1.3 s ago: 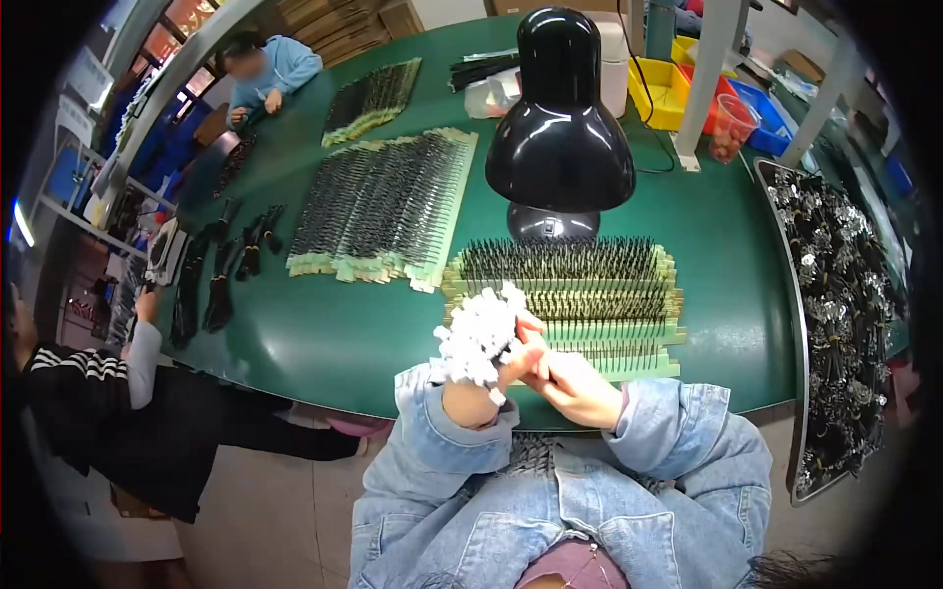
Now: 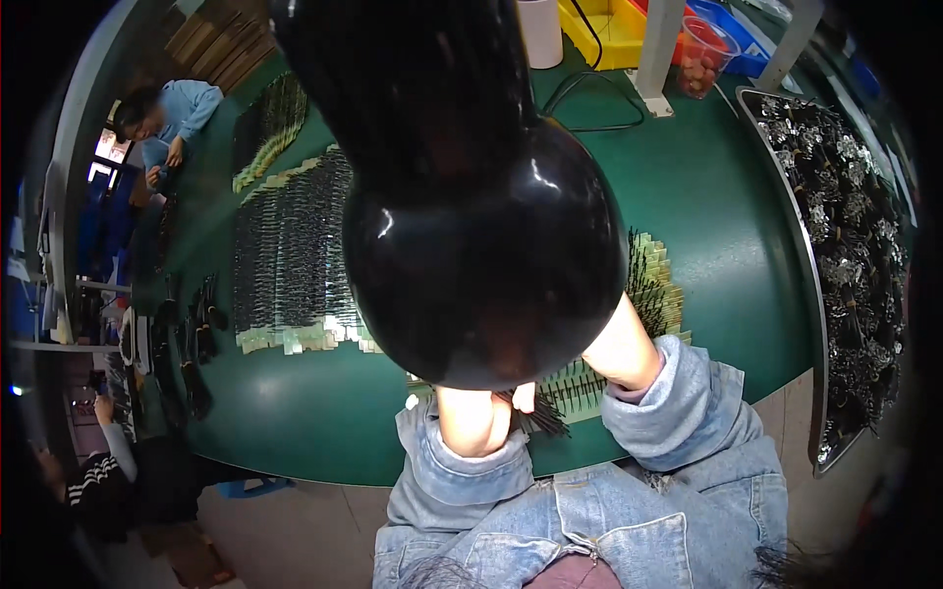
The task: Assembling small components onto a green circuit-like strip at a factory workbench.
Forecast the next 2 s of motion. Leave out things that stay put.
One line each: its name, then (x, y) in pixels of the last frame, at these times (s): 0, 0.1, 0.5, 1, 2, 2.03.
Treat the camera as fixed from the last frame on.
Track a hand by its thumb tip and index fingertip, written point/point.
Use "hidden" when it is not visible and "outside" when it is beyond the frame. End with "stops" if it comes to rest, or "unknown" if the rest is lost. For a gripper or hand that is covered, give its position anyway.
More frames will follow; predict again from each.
bundle of black wires with white connectors: (542, 412) (537, 416) (539, 420) (540, 432) stops
left hand: (488, 340)/(500, 331) (493, 346)/(503, 338) (491, 357)/(499, 341) (508, 363)/(511, 350) (498, 367)/(510, 367) (502, 364)/(513, 364)
right hand: (529, 316)/(515, 296) (528, 318)/(519, 302) (525, 339)/(524, 330) (534, 342)/(541, 336) (531, 351)/(522, 328) (529, 352)/(521, 329)

